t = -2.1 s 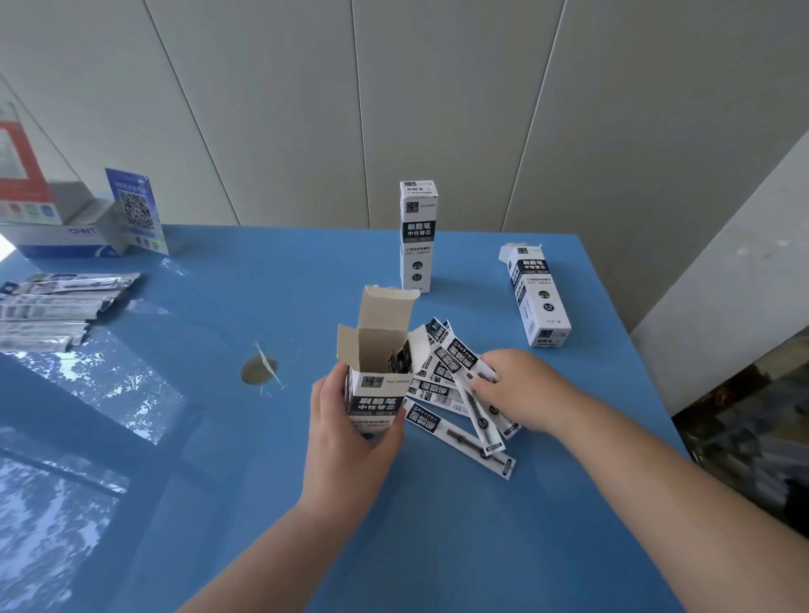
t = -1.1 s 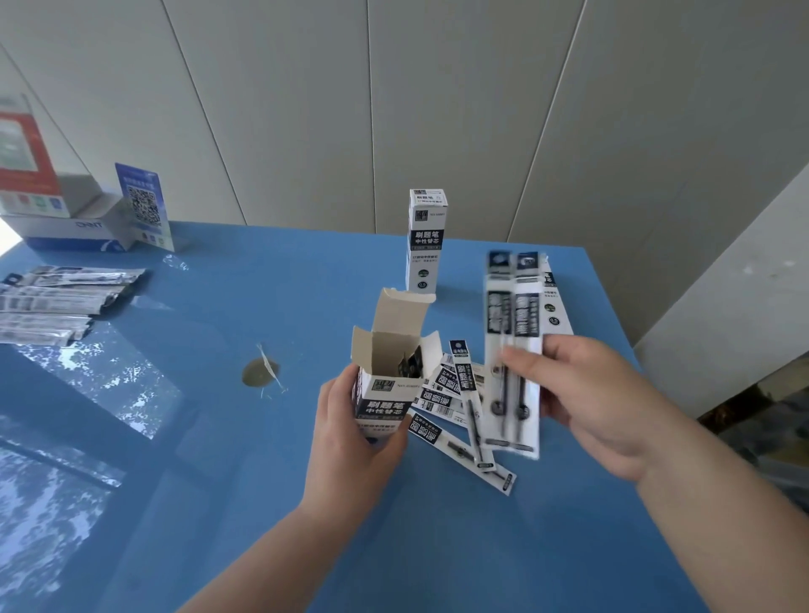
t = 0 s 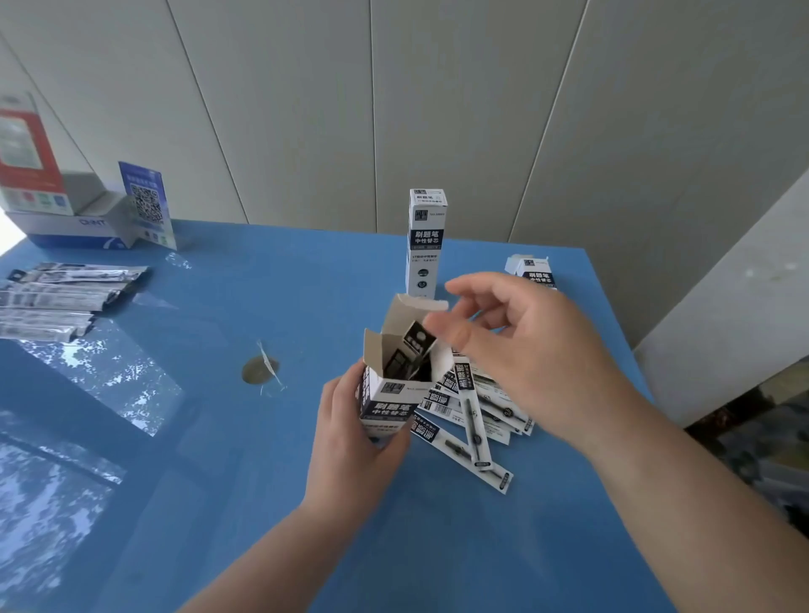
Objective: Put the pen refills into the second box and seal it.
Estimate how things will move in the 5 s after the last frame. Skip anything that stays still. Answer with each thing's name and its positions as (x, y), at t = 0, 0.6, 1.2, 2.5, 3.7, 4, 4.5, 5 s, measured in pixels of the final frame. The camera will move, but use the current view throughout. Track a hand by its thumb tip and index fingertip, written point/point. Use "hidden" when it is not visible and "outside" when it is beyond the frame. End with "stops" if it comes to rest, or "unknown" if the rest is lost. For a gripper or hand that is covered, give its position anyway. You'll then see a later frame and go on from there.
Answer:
pair of packaged pen refills: (471, 412) (470, 388) (477, 362) hidden hidden hidden hidden hidden
pair of packaged pen refills: hidden hidden hidden (485, 391) (471, 380) (484, 381) (528, 286) (475, 281)
left hand: (409, 422)/(374, 365) (407, 418)/(367, 367) (406, 418)/(369, 372) (409, 420)/(373, 366) (407, 421)/(372, 374) (408, 422)/(378, 376) (409, 421)/(381, 371) (409, 423)/(384, 379)
right hand: (433, 313)/(439, 293) (475, 393)/(486, 402) (475, 374)/(492, 384) (470, 312)/(468, 307) (465, 405)/(501, 415) (484, 386)/(510, 402) (500, 299)/(489, 301) (419, 317)/(436, 335)

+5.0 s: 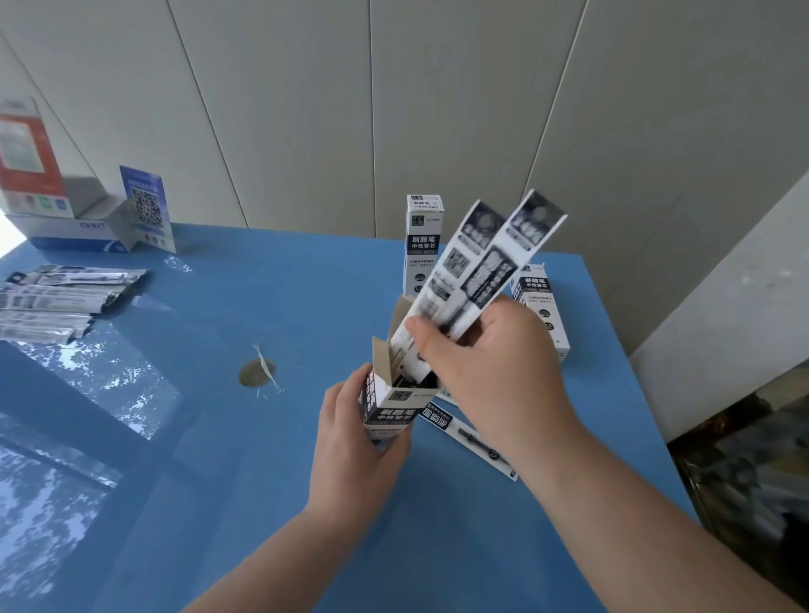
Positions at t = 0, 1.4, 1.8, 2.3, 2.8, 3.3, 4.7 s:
pair of packaged pen refills: hidden (459, 406) (462, 397) (477, 386) (529, 324) (486, 285) hidden
pair of packaged pen refills: hidden hidden hidden (465, 427) (465, 427) (465, 427) (459, 402)
right hand: (414, 321)/(430, 339) (445, 428)/(464, 387) (474, 396)/(486, 413) (487, 387)/(502, 402) (515, 330)/(506, 337) (455, 307)/(482, 347) (462, 409)/(476, 411)

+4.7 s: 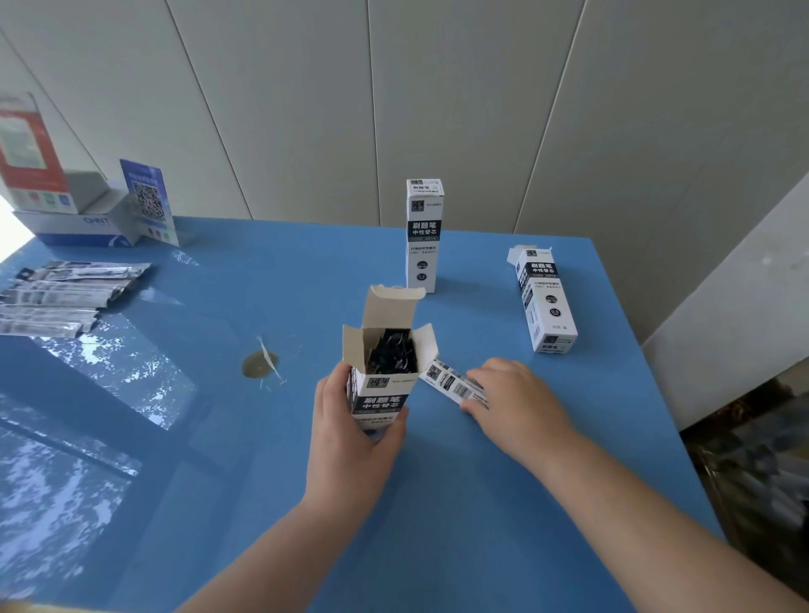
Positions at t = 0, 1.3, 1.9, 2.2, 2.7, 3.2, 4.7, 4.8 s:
open white and black refill box: (383, 383) (389, 384) (394, 387) (391, 388) (393, 385) (388, 384) (393, 387) (399, 388)
pair of packaged pen refills: (463, 391) (496, 266) (441, 278) (417, 289) hidden hidden hidden hidden
pair of packaged pen refills: (487, 399) (487, 399) (487, 399) (479, 393) (471, 388) (466, 385) (554, 278) (553, 268)
right hand: (465, 398)/(480, 400) (471, 275)/(459, 286) (410, 313)/(434, 352) (383, 338)/(406, 349) (398, 315)/(396, 312) (466, 394)/(487, 405) (500, 273)/(493, 281) (481, 258)/(477, 274)

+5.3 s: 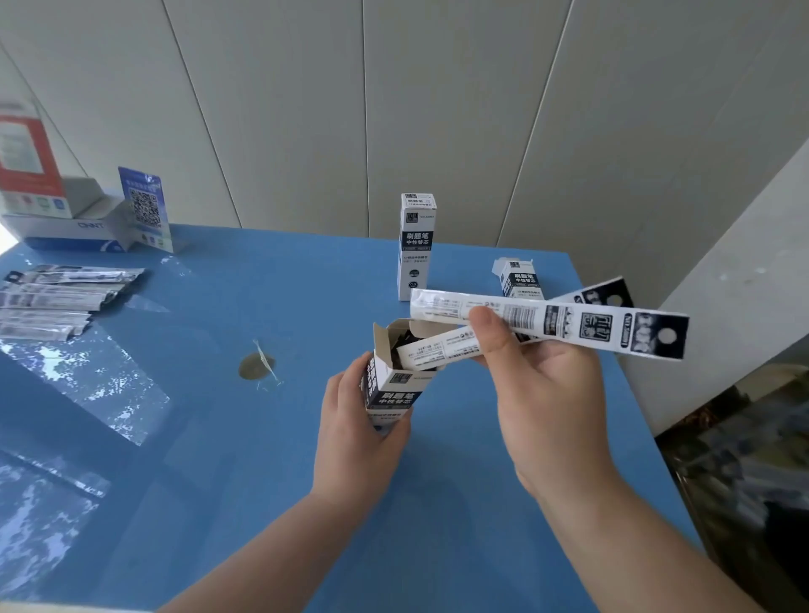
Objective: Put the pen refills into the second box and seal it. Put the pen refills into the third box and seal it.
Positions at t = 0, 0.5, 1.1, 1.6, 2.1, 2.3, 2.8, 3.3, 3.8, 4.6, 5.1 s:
open white and black refill box: (396, 383) (394, 383) (393, 385) (408, 387) (454, 364) (468, 348) (464, 303) (474, 317) stops
pair of packaged pen refills: (537, 325) (538, 344) (434, 321) hidden hidden hidden hidden hidden hidden hidden hidden
left hand: (407, 413)/(378, 359) (403, 413)/(376, 361) (405, 415)/(375, 361) (425, 409)/(389, 370) (469, 384)/(439, 333) (486, 361)/(455, 318) (490, 335)/(460, 286) (464, 370)/(422, 309) (343, 416)/(315, 349) outside outside
right hand: (481, 306)/(463, 300) (479, 331)/(462, 337) (414, 318)/(428, 336) (410, 349)/(404, 349) (472, 322)/(470, 339) (493, 302)/(504, 320) (556, 302)/(555, 291) (554, 388)/(556, 356) (468, 409)/(475, 368) (83, 464)/(99, 402) outside/(5, 403)

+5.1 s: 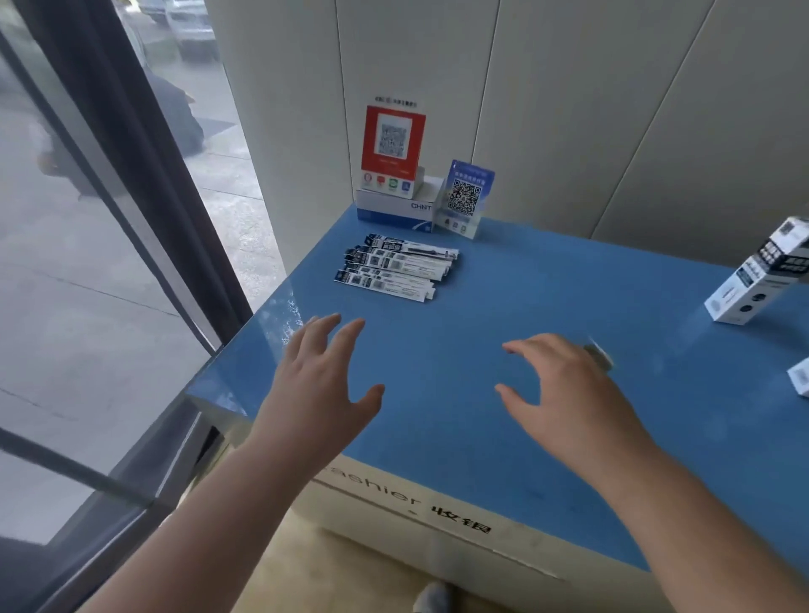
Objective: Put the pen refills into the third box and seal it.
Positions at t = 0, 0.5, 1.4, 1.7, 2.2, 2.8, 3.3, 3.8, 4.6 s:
bundle of packaged pen refills: (394, 273) (394, 273) (401, 268) (399, 270) (399, 271) (395, 269) (363, 269) (347, 269) (454, 313)
pair of packaged pen refills: (412, 248) (412, 248) (412, 248) (412, 248) (412, 248) (412, 248) (410, 247) (419, 256) (585, 378)
left hand: (381, 385)/(356, 316) (359, 325)/(349, 260) (392, 268)/(411, 252) (392, 269)/(408, 259) (395, 276)/(413, 256) (395, 270)/(401, 262) (350, 273)/(347, 261) (331, 273)/(330, 264) (440, 314)/(441, 307)
right hand: (501, 387)/(505, 349) (446, 284)/(453, 256) (456, 286)/(470, 270) (454, 287)/(468, 271) (456, 288)/(469, 274) (458, 294)/(470, 280) (416, 253)/(423, 242) (423, 259)/(427, 255) (577, 356)/(553, 356)

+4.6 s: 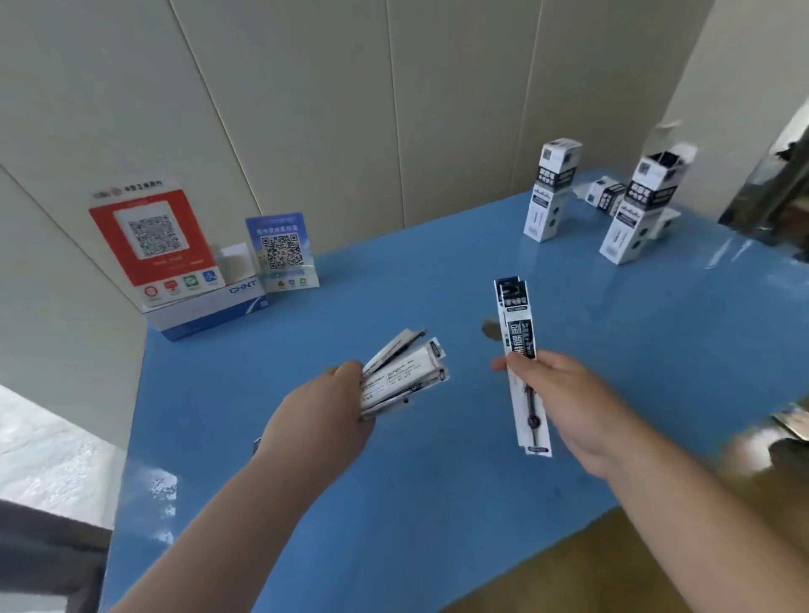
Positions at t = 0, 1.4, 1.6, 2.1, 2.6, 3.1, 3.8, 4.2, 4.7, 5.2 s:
open white and black refill box: (642, 209) (642, 209) (642, 209) (642, 209) (649, 204) (682, 191) (681, 195) (678, 189) (628, 201) (616, 217)
bundle of packaged pen refills: (373, 389) (630, 293) (618, 291) (633, 307) stops
pair of packaged pen refills: (522, 365) outside (779, 201) (725, 196) (773, 134) (740, 106) (718, 132) hidden hidden hidden
left hand: (359, 400)/(357, 394) (661, 284)/(656, 273) (667, 276)/(650, 264) (689, 236)/(612, 229) (663, 214)/(648, 198) (692, 206)/(686, 176) (695, 210)/(684, 182) (692, 204)/(676, 178) (641, 218)/(627, 190) (629, 236)/(615, 207)
right hand: (507, 354)/(489, 368) outside (785, 187)/(769, 193) (733, 181)/(726, 188) (777, 122)/(785, 123) (760, 100)/(742, 126) (726, 141)/(734, 158) (716, 153)/(717, 156) (667, 227)/(651, 218) (655, 260)/(647, 268)

